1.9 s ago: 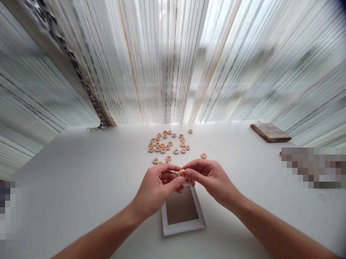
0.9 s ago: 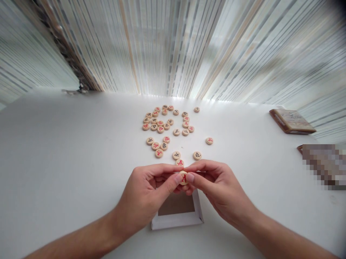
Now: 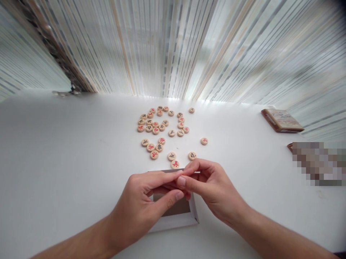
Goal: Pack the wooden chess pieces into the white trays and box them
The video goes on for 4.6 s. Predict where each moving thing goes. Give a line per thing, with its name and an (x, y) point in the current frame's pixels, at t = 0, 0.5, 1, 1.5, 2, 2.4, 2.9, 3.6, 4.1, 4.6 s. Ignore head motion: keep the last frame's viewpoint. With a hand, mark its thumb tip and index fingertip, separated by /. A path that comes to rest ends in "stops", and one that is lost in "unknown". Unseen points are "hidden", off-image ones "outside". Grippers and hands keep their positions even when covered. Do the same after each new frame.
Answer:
left hand: (183, 191)/(191, 168) (183, 181)/(188, 174) (181, 179)/(183, 162) (180, 186)/(194, 171) (181, 188)/(191, 165) (182, 187)/(184, 166) (174, 178)/(183, 167) (176, 180)/(180, 170) (175, 181)/(181, 168) (178, 178)/(181, 163)
right hand: (176, 189)/(185, 180) (175, 188)/(183, 182) (178, 181)/(176, 167) (176, 194)/(185, 180) (176, 190)/(183, 181) (178, 194)/(177, 177) (179, 180)/(178, 172) (181, 177)/(177, 169) (180, 177)/(176, 169) (177, 187)/(176, 166)

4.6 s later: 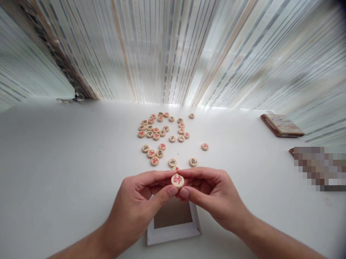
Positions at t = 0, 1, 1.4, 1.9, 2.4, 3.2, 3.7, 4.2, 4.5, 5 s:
round wooden chess piece with red 帥 character: (177, 181) (185, 193) (180, 194) (180, 192) (180, 190) (175, 191) (155, 193) (153, 187) (152, 187) (154, 185)
left hand: (179, 188)/(181, 172) (185, 203)/(194, 184) (187, 203)/(194, 182) (184, 194)/(193, 181) (182, 192)/(186, 182) (159, 171)/(165, 167) (150, 175)/(158, 171) (151, 176)/(158, 172) (152, 173)/(157, 171) (153, 156)/(150, 159)
right hand: (178, 197)/(177, 175) (173, 211)/(185, 201) (175, 203)/(184, 200) (179, 198)/(179, 199) (184, 180)/(178, 194) (178, 198)/(172, 188) (159, 195)/(155, 194) (156, 191)/(151, 189) (155, 191)/(151, 189) (183, 175)/(178, 177)

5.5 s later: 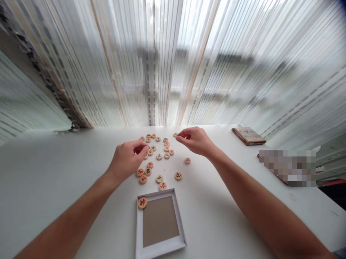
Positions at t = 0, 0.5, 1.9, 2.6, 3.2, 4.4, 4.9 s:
round wooden chess piece with black 将 character: (165, 140) (166, 142) (167, 190) (168, 190) (168, 189) (166, 185) (168, 184)
left hand: (149, 147)/(149, 151) (153, 146)/(154, 150) (173, 192)/(174, 189) (173, 190)/(174, 191) (172, 190)/(173, 190) (171, 189)/(171, 175) (172, 191)/(172, 178)
right hand: (176, 138)/(176, 141) (164, 141)/(165, 138) (166, 195)/(167, 186) (167, 196)/(169, 192) (167, 194)/(168, 192) (168, 186)/(163, 176) (168, 201)/(167, 183)

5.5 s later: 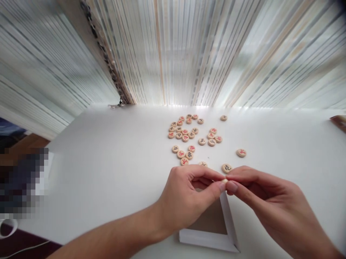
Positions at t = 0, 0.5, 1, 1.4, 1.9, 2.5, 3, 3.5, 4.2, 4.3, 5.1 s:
round wooden chess piece with black 将 character: (225, 183) (227, 180) (233, 186) (233, 188) (234, 186) (233, 186) (233, 186) (229, 180) (235, 189) (235, 188) (227, 177)
left hand: (234, 191)/(232, 183) (235, 185)/(232, 169) (239, 195)/(237, 178) (232, 192)/(248, 184) (251, 205)/(251, 188) (237, 202)/(250, 191) (248, 203)/(249, 180) (235, 191)/(233, 176) (235, 200)/(245, 186) (235, 200)/(246, 187) (228, 180)/(226, 171)
right hand: (224, 193)/(223, 177) (231, 183)/(224, 171) (227, 202)/(229, 184) (226, 198)/(231, 188) (227, 194)/(230, 189) (227, 197)/(228, 191) (233, 193)/(231, 182) (232, 191)/(228, 174) (231, 201)/(229, 188) (230, 197)/(227, 189) (233, 187)/(229, 171)

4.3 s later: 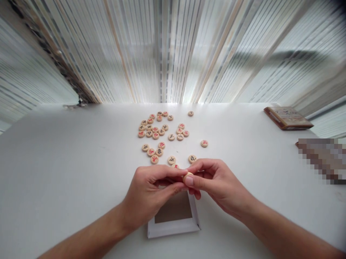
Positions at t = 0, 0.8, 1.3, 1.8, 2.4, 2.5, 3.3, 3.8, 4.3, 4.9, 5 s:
round wooden chess piece with black 将 character: (189, 177) (182, 169) (183, 169) (184, 172) (187, 178) (188, 180) (188, 179) (183, 175) (183, 172) (183, 175) (183, 175)
left hand: (189, 187)/(195, 174) (183, 171)/(183, 163) (187, 177)/(183, 163) (186, 181)/(184, 168) (189, 188)/(195, 172) (188, 188)/(197, 174) (189, 188)/(196, 171) (179, 176)/(184, 172) (178, 174)/(182, 168) (178, 172)/(180, 171) (167, 160)/(171, 162)
right hand: (183, 186)/(184, 179) (186, 177)/(183, 163) (184, 181)/(181, 165) (184, 177)/(183, 186) (181, 196)/(183, 180) (180, 196)/(186, 184) (182, 193)/(185, 182) (184, 180)/(178, 170) (184, 182)/(182, 168) (182, 182)/(181, 173) (183, 182)/(181, 173)

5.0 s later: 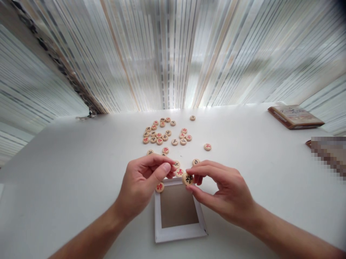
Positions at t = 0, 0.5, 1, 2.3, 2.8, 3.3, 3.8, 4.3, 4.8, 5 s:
round wooden chess piece with black 将 character: (188, 178) (183, 183) (182, 184) (160, 188) stops
left hand: (172, 164)/(175, 166) (158, 162)/(162, 166) (155, 172)/(159, 173) stops
right hand: (188, 185)/(186, 176) (185, 189)/(183, 182) (184, 189)/(182, 182) (163, 189)/(163, 191) (162, 188)/(162, 190) (163, 189)/(162, 190) (163, 187)/(164, 192) (163, 188)/(164, 192) (164, 190)/(163, 194) (164, 191)/(162, 194)

